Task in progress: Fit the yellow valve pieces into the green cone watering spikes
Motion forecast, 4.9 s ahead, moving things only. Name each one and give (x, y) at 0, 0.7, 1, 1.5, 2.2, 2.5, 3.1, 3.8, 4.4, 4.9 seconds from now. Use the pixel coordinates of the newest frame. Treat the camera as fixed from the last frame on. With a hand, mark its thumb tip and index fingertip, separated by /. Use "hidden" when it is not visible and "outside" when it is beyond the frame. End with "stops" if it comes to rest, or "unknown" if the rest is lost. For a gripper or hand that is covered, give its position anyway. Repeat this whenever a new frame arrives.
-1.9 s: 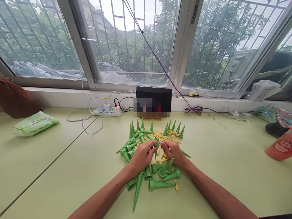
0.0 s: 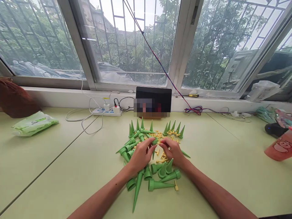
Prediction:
right hand: (160, 143)/(161, 147) (161, 142)/(163, 150) (160, 142)/(161, 149) (160, 143)/(159, 147) (160, 143)/(164, 151) (161, 143)/(164, 151) (159, 144)/(158, 143) (161, 142)/(165, 150) (159, 143)/(158, 139) (159, 145)/(156, 142)

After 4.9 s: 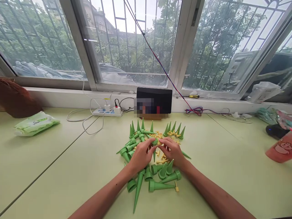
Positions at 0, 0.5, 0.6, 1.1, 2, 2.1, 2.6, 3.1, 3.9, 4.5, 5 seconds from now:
right hand: (159, 146)/(157, 142) (159, 145)/(157, 146) (160, 145)/(158, 148) (160, 146)/(161, 151) (159, 147)/(156, 144) (158, 147)/(157, 144) (160, 145)/(158, 147) (160, 143)/(160, 149) (159, 145)/(156, 141) (160, 145)/(156, 143) (161, 144)/(159, 148)

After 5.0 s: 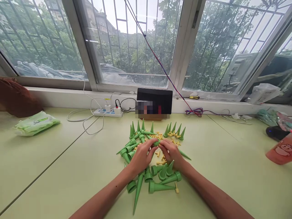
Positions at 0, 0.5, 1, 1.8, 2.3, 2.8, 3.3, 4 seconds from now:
left hand: (156, 147)/(159, 142) (155, 147)/(159, 145) (155, 143)/(154, 138) (155, 146)/(157, 141) (155, 147)/(158, 147) (156, 145)/(156, 141) (157, 144)/(156, 140) (156, 147)/(159, 144)
right hand: (161, 145)/(159, 149) (160, 146)/(160, 152) (159, 147)/(157, 142) (160, 146)/(158, 147) (161, 145)/(160, 151) (160, 145)/(158, 139) (160, 146)/(156, 142) (161, 146)/(158, 146)

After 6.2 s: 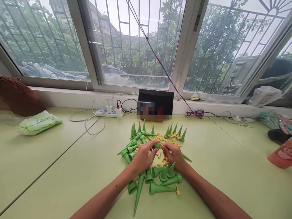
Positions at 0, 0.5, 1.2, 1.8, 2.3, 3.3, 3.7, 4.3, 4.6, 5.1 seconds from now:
right hand: (162, 146)/(163, 154) (161, 147)/(158, 143) (161, 148)/(158, 144) (162, 147)/(159, 150) (161, 147)/(159, 148) (162, 148)/(159, 145) (165, 146)/(162, 149) (163, 145)/(162, 148) (161, 147)/(158, 143) (161, 147)/(159, 147)

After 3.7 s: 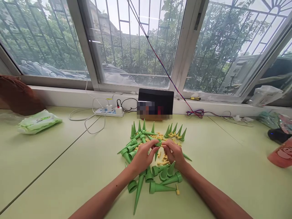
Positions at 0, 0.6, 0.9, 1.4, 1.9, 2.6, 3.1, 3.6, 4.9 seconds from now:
left hand: (158, 147)/(160, 144) (158, 147)/(159, 144) (157, 145)/(157, 140) (157, 145)/(159, 141) (157, 146)/(161, 141) (156, 145)/(160, 140) stops
right hand: (164, 145)/(162, 149) (162, 144)/(161, 147) (161, 146)/(158, 142) (161, 146)/(158, 146) (161, 147)/(159, 150) (160, 144)/(162, 153) (159, 146)/(158, 149) (160, 147)/(161, 150) (158, 146)/(160, 151)

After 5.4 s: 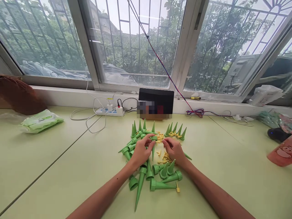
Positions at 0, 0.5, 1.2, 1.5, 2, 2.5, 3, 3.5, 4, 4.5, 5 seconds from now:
small yellow valve piece: hidden hidden hidden hidden hidden hidden hidden hidden (159, 148) (164, 139) (164, 140)
left hand: (156, 141)/(156, 136) (154, 146)/(156, 141) (154, 143)/(155, 142) (154, 144)/(156, 144) (154, 144)/(156, 144) (154, 144)/(156, 144) (154, 144)/(156, 145) (154, 144)/(156, 146) (154, 144)/(156, 145) (154, 146)/(157, 143) (153, 147)/(155, 143)
right hand: (163, 140)/(162, 145) (167, 137)/(166, 140) (167, 139)/(166, 140) (162, 149)/(164, 149) (159, 155)/(162, 151) (157, 163)/(159, 158) (157, 161)/(160, 161) (157, 159)/(160, 160) (159, 148)/(160, 151) (166, 139)/(162, 140) (164, 140)/(164, 142)

